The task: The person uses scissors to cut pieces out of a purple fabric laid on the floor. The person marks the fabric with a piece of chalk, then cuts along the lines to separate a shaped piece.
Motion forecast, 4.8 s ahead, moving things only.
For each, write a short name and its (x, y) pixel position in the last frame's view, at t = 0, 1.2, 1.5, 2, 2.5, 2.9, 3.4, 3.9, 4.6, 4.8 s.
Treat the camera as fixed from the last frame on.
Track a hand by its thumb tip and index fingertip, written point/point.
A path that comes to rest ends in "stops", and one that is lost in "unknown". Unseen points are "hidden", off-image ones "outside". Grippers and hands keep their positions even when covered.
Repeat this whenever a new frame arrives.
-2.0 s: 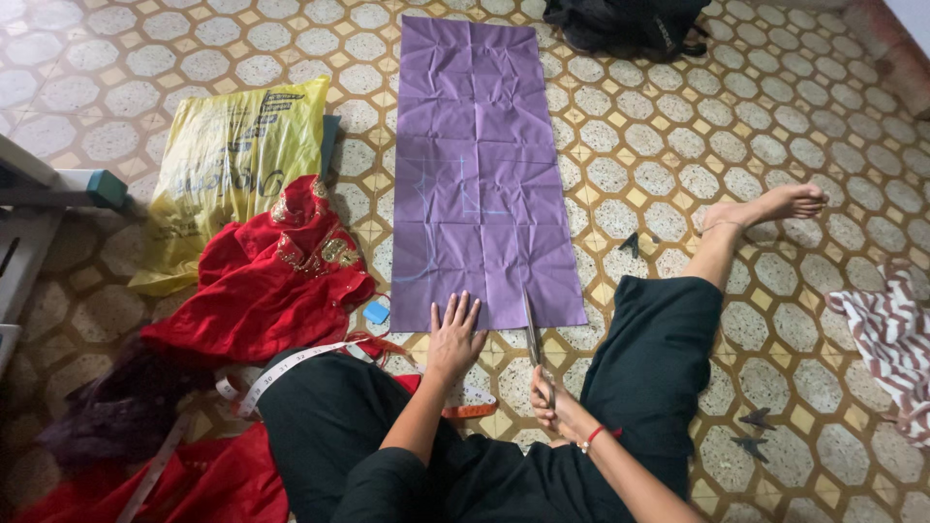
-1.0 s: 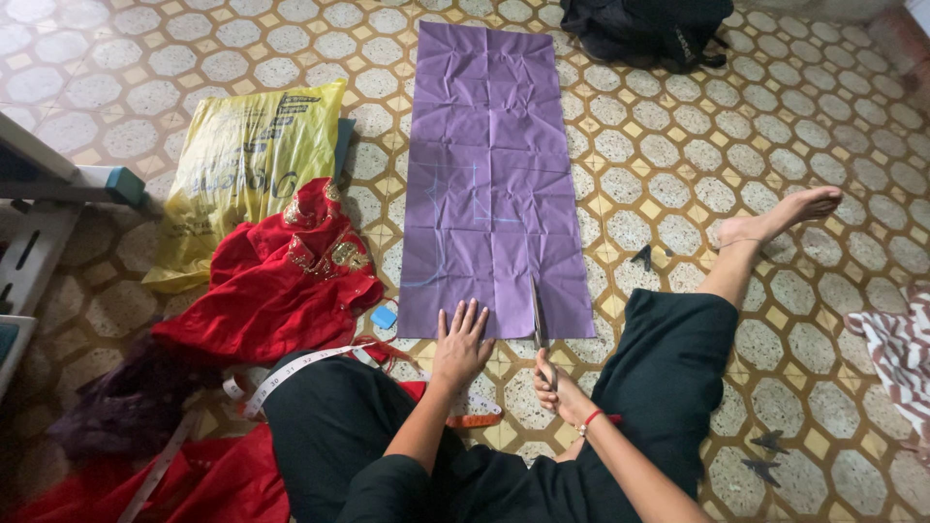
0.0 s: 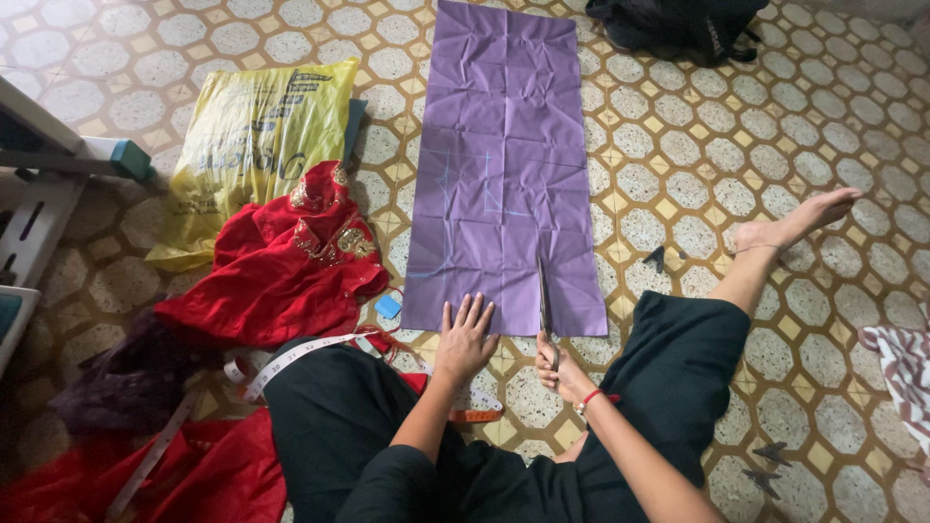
large metal scissors: (545, 320) (547, 325) (545, 327) (545, 316) (543, 305) (546, 301) (545, 288) (544, 276) (547, 269) (546, 265)
right hand: (543, 331)/(542, 356) (555, 338)/(545, 361) (547, 342)/(541, 362) (546, 328)/(544, 356) (544, 319)/(539, 341) (545, 314)/(539, 336) (543, 299)/(539, 322) (542, 289)/(540, 311) (545, 276)/(543, 302) (543, 273)/(541, 299)

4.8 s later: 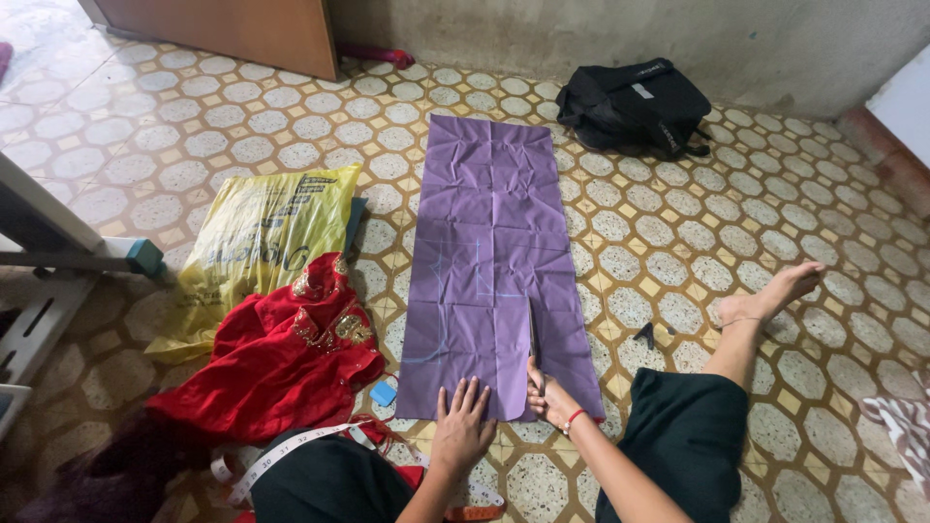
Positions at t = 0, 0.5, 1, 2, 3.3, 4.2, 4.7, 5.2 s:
purple fabric: (493, 260) (491, 262) (492, 260) (494, 284) (477, 262) (475, 255) stops
large metal scissors: (533, 349) (533, 346) (533, 346) (610, 391) (596, 400) (515, 441) (504, 446) (505, 447)
left hand: (495, 420)/(484, 385) (494, 420)/(483, 386) (494, 421)/(484, 386) (536, 354)/(534, 334) (542, 358)/(516, 330) (511, 411)/(516, 387) stops
right hand: (531, 357)/(532, 383) (532, 356)/(529, 380) (533, 352)/(530, 379) (623, 411)/(601, 429) (601, 422)/(588, 445) (511, 464)/(488, 490) (499, 461)/(475, 481) (497, 463)/(477, 483)

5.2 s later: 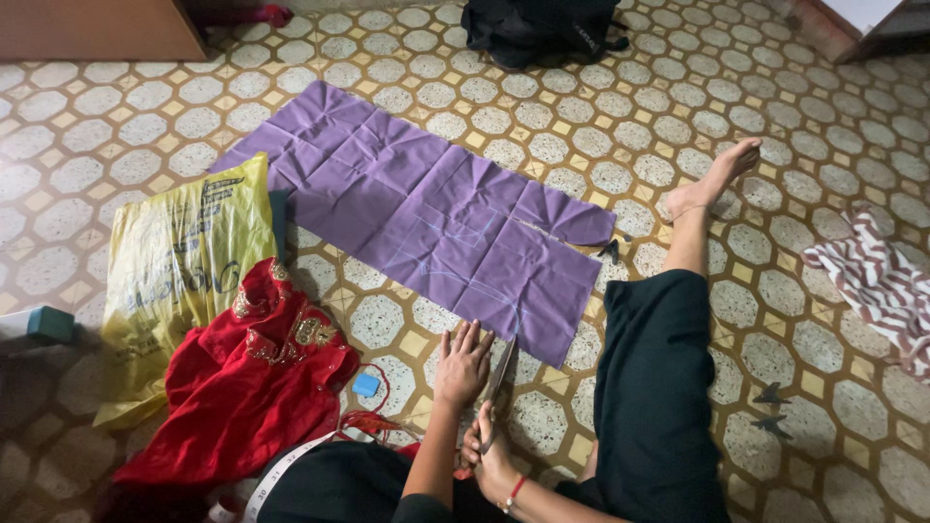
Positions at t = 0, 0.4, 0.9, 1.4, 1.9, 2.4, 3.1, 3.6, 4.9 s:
large metal scissors: (494, 386) (498, 386) (505, 383) (514, 375) (528, 369) (534, 366) (544, 370) (543, 364) (554, 338)
left hand: (489, 354)/(491, 331) (489, 354)/(492, 331) (489, 353)/(492, 329) (489, 352)/(491, 328) (494, 350)/(491, 328) (516, 357)/(507, 329) (530, 376)/(519, 346) (528, 377)/(518, 348) (529, 381)/(525, 353)
right hand: (490, 403)/(475, 426) (493, 399)/(481, 423) (502, 397)/(492, 427) (510, 390)/(507, 420) (528, 387)/(525, 413) (540, 381)/(536, 408) (555, 386)/(556, 416) (557, 378)/(563, 406) (574, 349)/(581, 365)

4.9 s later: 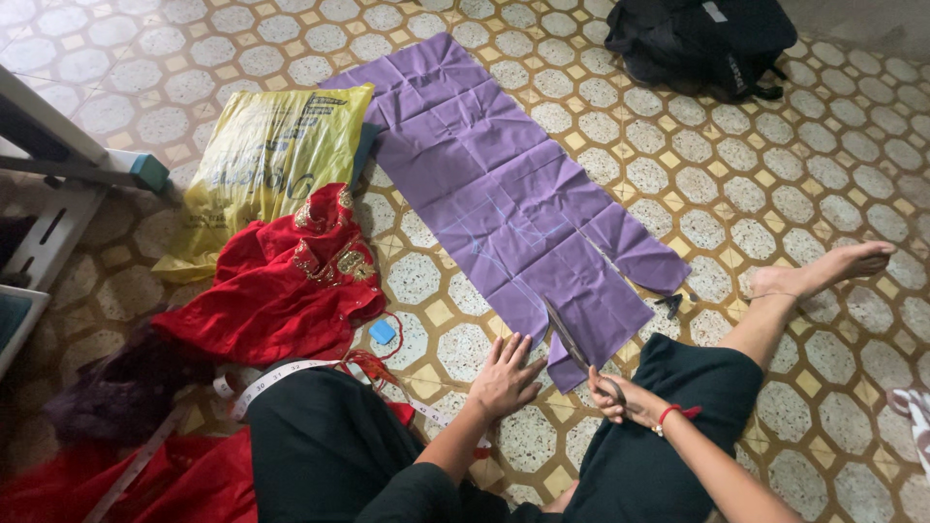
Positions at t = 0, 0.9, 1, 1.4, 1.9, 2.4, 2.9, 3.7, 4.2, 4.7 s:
purple fabric: (494, 193) (494, 194) (494, 194) (494, 194) (494, 206) (491, 215) (488, 219) (495, 220) (491, 218) (488, 217)
large metal scissors: (580, 356) (580, 351) (580, 350) (582, 349) (577, 370) (569, 371) (563, 366) (564, 357) (558, 354) (553, 345)
left hand: (539, 385)/(546, 357) (540, 384)/(546, 359) (539, 384)/(545, 360) (544, 384)/(544, 353) (551, 398)/(551, 364) (538, 408)/(540, 381) (533, 408)/(538, 380) (533, 408)/(539, 380) (505, 338)/(479, 301) (506, 347)/(479, 308)
right hand: (595, 374)/(597, 391) (593, 362)/(600, 383) (593, 361)/(599, 383) (595, 362)/(606, 381) (587, 385)/(600, 408) (586, 387)/(593, 408) (579, 381)/(589, 401) (572, 372)/(587, 386) (575, 366)/(575, 384) (568, 361)/(583, 377)

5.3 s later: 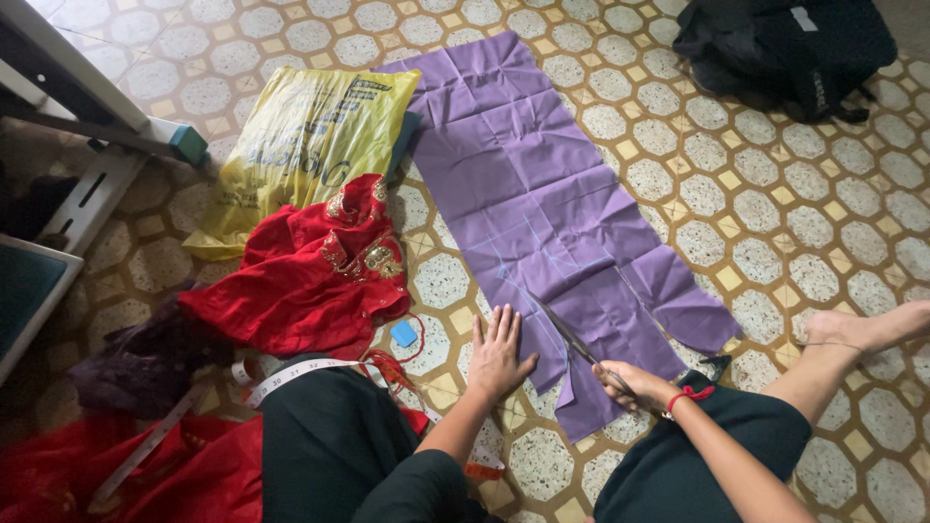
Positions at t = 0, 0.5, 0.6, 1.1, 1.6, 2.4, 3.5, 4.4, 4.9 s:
large metal scissors: (581, 347) (577, 339) (574, 337) (572, 331) (569, 323) (564, 307) (566, 294) stops
right hand: (595, 367)/(604, 384) (593, 361)/(605, 376) (595, 355)/(597, 371) (594, 355)/(600, 366) (590, 341)/(602, 352) (589, 327)/(596, 336) (593, 316)/(611, 321) (589, 310)/(606, 320) (587, 309)/(604, 318)

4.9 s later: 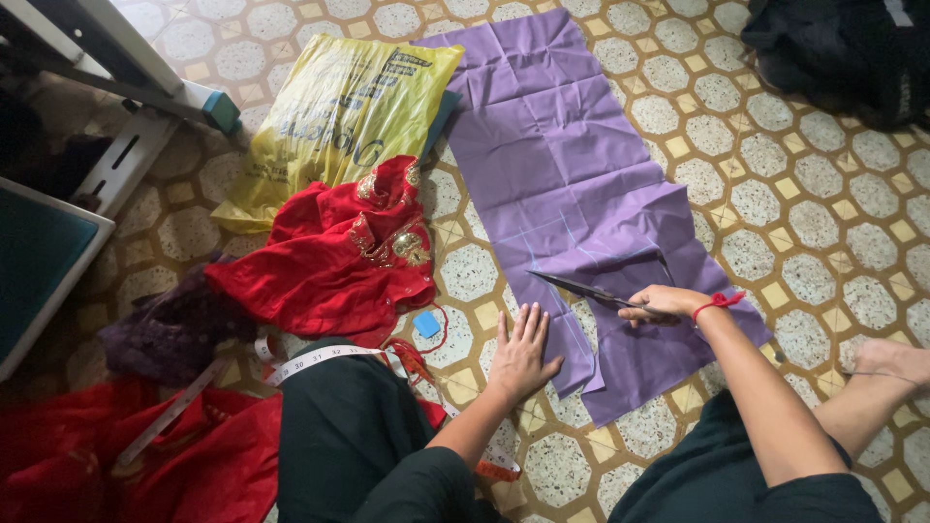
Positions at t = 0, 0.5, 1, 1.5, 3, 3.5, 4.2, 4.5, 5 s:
purple fabric: (561, 199) (561, 200) (582, 209) (573, 200) stops
large metal scissors: (596, 295) (596, 295) (565, 334) (532, 333) (521, 323) (525, 318) (537, 321) stops
left hand: (562, 360)/(544, 310) (563, 360)/(545, 310) (541, 334)/(551, 327) (523, 301)/(521, 291) (518, 297)/(530, 275) stops
right hand: (621, 315)/(638, 326) (619, 320)/(637, 328) (574, 365)/(571, 382) (534, 354)/(525, 386) (515, 345)/(504, 368) (523, 341)/(508, 361) (538, 339)/(530, 365) stops

